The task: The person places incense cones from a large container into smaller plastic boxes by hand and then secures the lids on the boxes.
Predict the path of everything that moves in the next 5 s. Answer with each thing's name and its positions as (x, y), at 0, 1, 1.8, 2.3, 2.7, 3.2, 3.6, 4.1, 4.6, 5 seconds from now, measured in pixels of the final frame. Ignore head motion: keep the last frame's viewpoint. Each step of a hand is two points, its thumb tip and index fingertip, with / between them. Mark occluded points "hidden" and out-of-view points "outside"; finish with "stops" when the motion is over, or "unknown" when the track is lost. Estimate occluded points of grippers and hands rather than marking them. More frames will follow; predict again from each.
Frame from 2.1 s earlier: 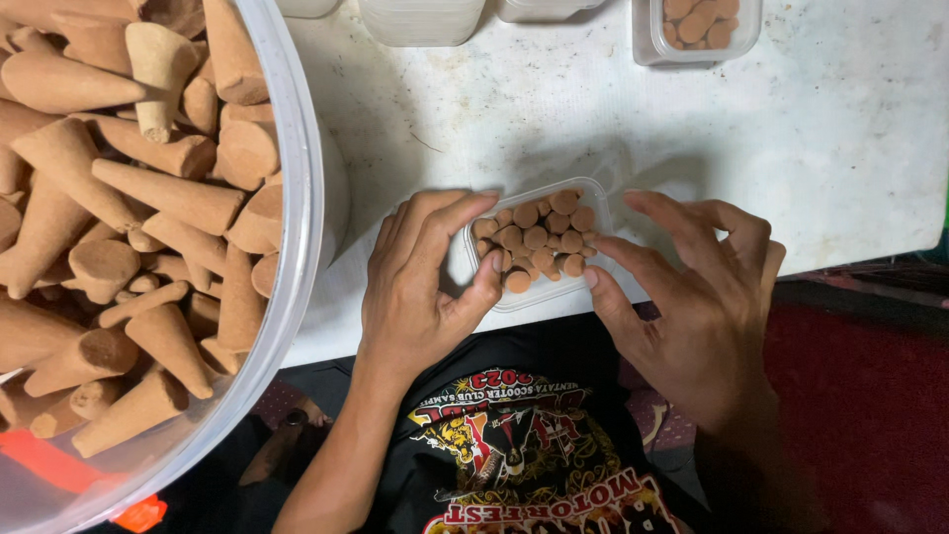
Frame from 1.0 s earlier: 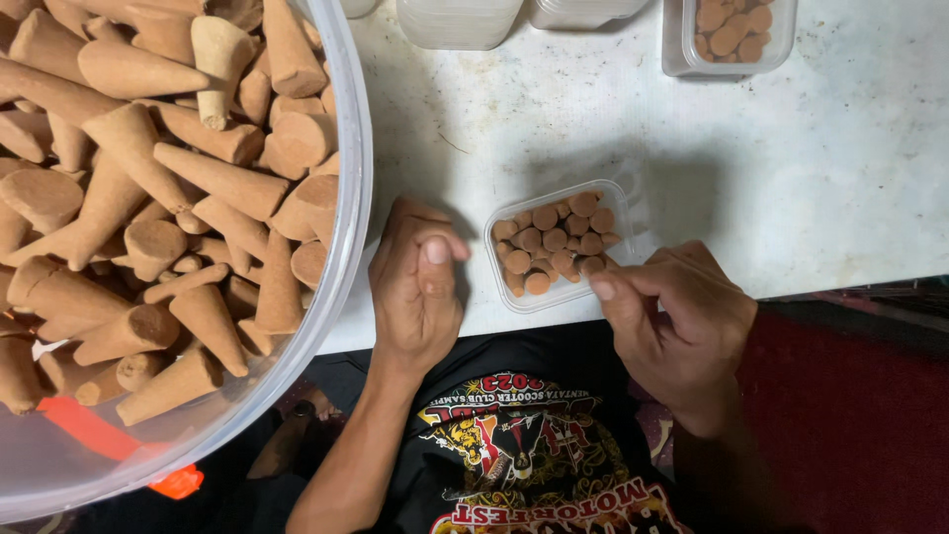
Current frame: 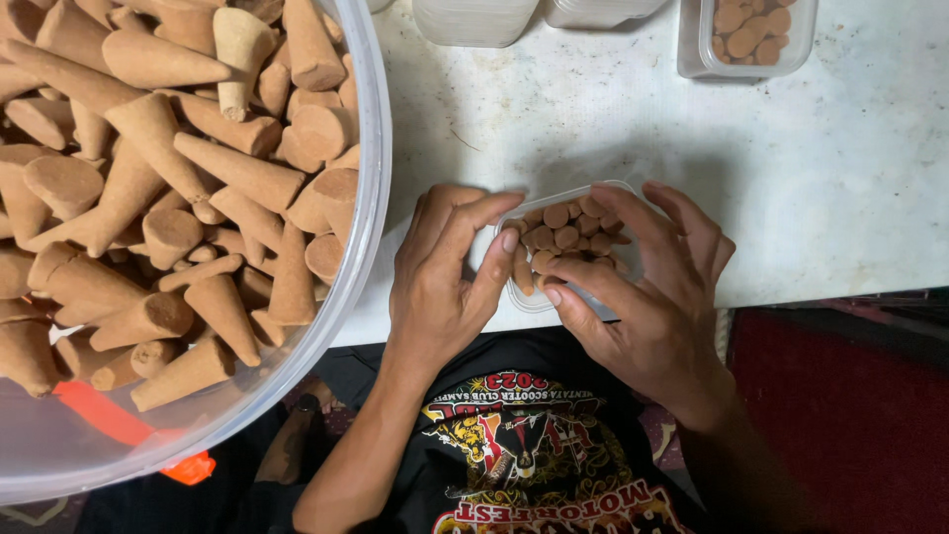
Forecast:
small clear plastic box of incense cones: (565, 246) (565, 251) (577, 245) (581, 249) (557, 269) stops
brown incense cone: hidden hidden hidden hidden hidden hidden hidden (15, 208) (598, 263) (590, 278)
left hand: (508, 233)/(516, 199) (519, 259)/(498, 266) (523, 252)/(521, 270) (519, 243)/(523, 261) (534, 268)/(490, 293) unknown
right hand: (550, 271)/(555, 267) (553, 278)/(549, 278) (570, 282)/(565, 287) (571, 272)/(573, 287) (582, 253)/(569, 245) (232, 180)/(203, 163) (120, 166)/(89, 87) (67, 243)/outside (595, 272)/(629, 221) (592, 291)/(616, 257)

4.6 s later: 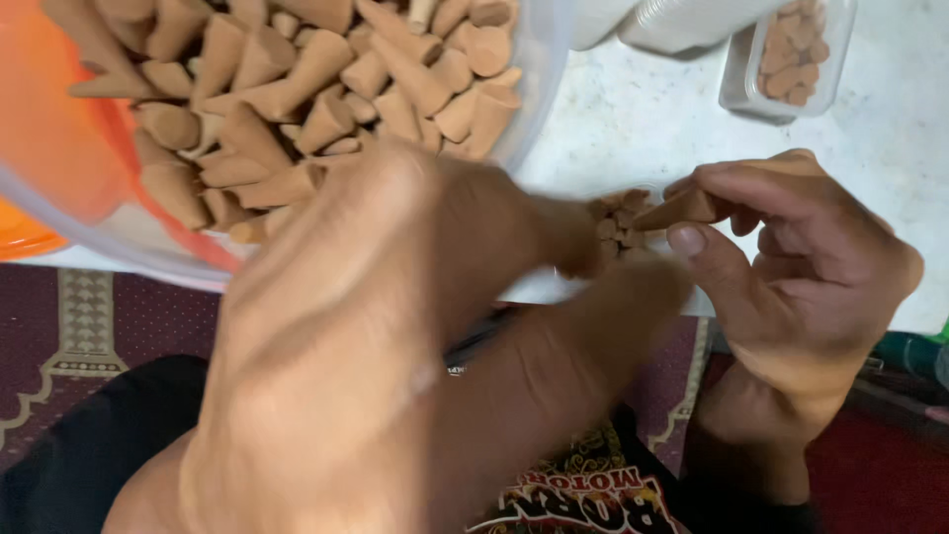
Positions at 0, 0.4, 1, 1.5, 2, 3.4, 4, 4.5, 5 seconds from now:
small clear plastic box of incense cones: (623, 234) (623, 234) (613, 218) (609, 220) (611, 220) (615, 228) (602, 231) stops
brown incense cone: (675, 212) (640, 248) (579, 221) (566, 222) hidden hidden hidden hidden hidden
left hand: (576, 267)/(612, 226) (571, 221)/(592, 188) (550, 209)/(562, 182) (549, 211)/(557, 190) (552, 210)/(561, 189) (584, 208)/(589, 185) (604, 229)/(610, 166) (217, 139)/(238, 5) outside
right hand: (671, 220)/(708, 177) (639, 261)/(668, 230) (568, 221)/(582, 211) (570, 228)/(569, 220) (583, 235)/(573, 222) (684, 216)/(695, 185) (681, 218)/(686, 187) (475, 55)/(481, 37) outside

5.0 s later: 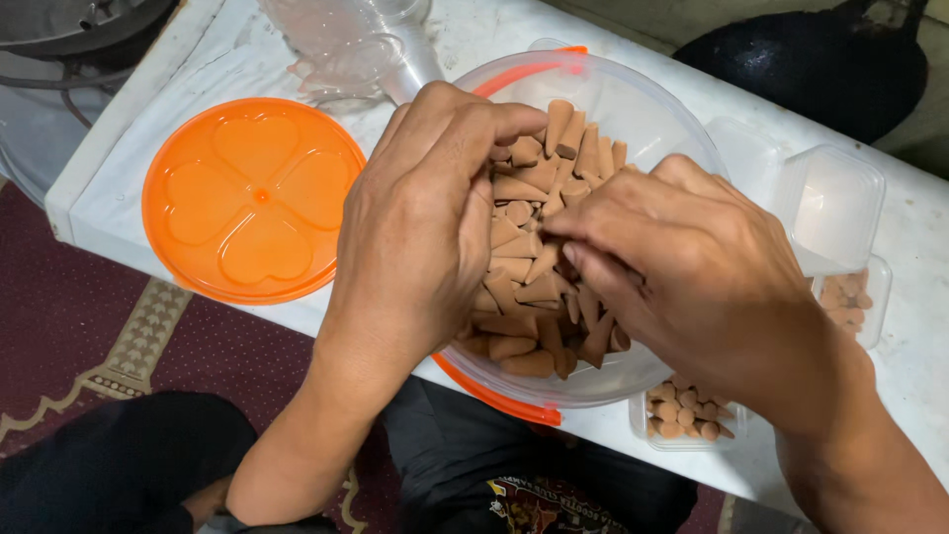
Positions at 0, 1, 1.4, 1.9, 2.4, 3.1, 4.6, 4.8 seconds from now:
brown incense cone: (540, 289) (540, 289) (540, 289) (538, 290) (701, 295) (710, 436) hidden hidden
left hand: (454, 198)/(533, 121) (468, 172)/(535, 136) (488, 177)/(550, 149) (528, 194)/(559, 171) (567, 192)/(596, 175) (679, 415)/(692, 385) (669, 416)/(662, 366) (668, 414)/(674, 372)
right hand: (566, 247)/(545, 230) (609, 178)/(634, 197) (580, 230)/(590, 227) (557, 305)/(613, 296) (682, 302)/(726, 265) (697, 435)/(721, 432) (736, 419)/(749, 388) (724, 424)/(744, 392)

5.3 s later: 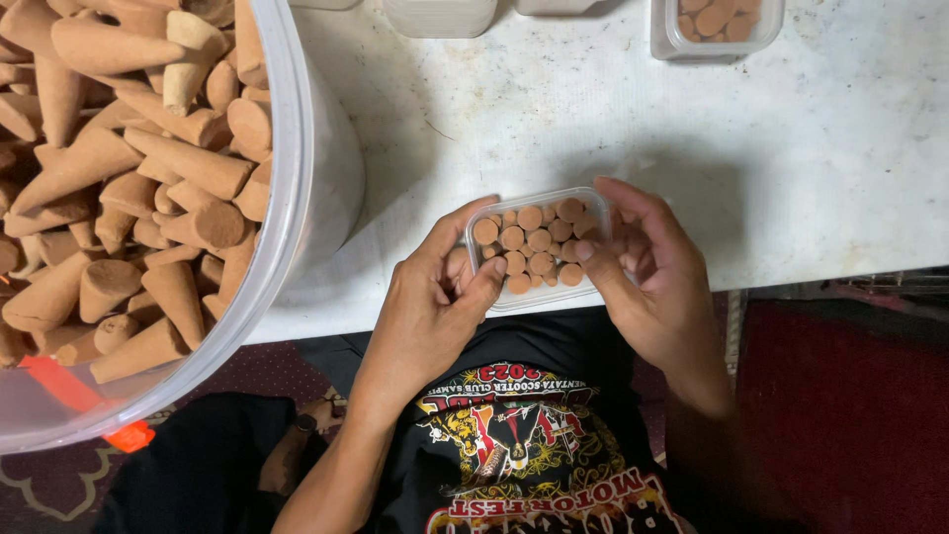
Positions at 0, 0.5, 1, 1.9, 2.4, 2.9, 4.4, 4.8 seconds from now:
small clear plastic box of incense cones: (537, 246) (533, 249) (568, 222) (617, 201) (623, 216) (613, 214) (588, 188) (549, 199)
left hand: (502, 265)/(501, 200) (502, 259)/(506, 205) (518, 226)/(522, 154) (570, 190)/(575, 120) (586, 209)/(594, 154) (571, 228)/(566, 147) (554, 200)/(543, 119) (514, 191)/(525, 121)
right hand: (582, 250)/(595, 188) (570, 208)/(575, 196) (650, 200)/(631, 165) (693, 184)/(683, 129) (673, 185)/(671, 167) (678, 185)/(665, 172) (652, 209)/(658, 182) (587, 243)/(598, 217)

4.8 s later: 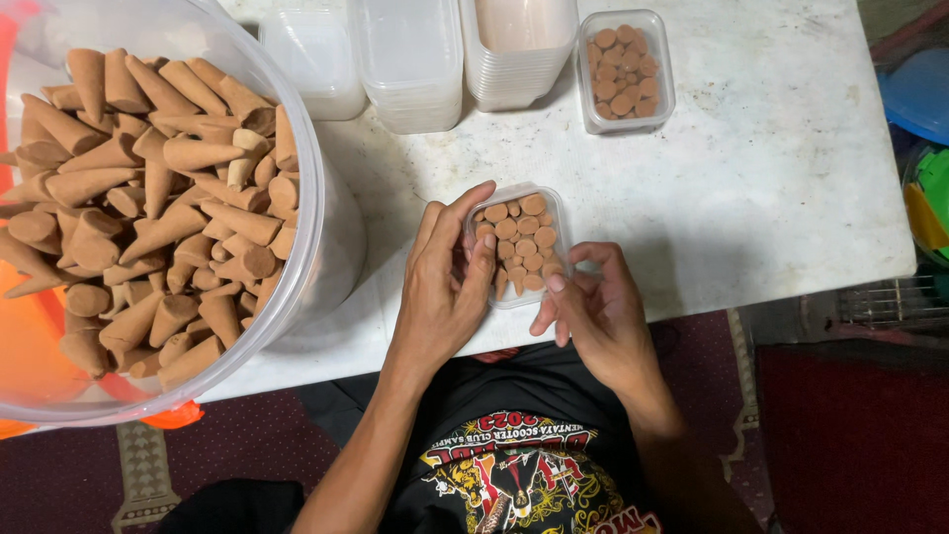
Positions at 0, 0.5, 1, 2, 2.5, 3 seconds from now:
small clear plastic box of incense cones: (517, 245) (533, 257) (542, 261) (552, 202) (503, 196) (481, 213)
left hand: (486, 238)/(489, 186) (500, 257)/(518, 211) (507, 253)/(522, 210) (558, 317)/(515, 204) (479, 204)/(467, 144) (403, 185)/(435, 120)
right hand: (557, 280)/(564, 259) (569, 242)/(583, 210) (567, 241)/(573, 220) (614, 204)/(603, 170) (623, 206)/(603, 160) (525, 268)/(550, 189)

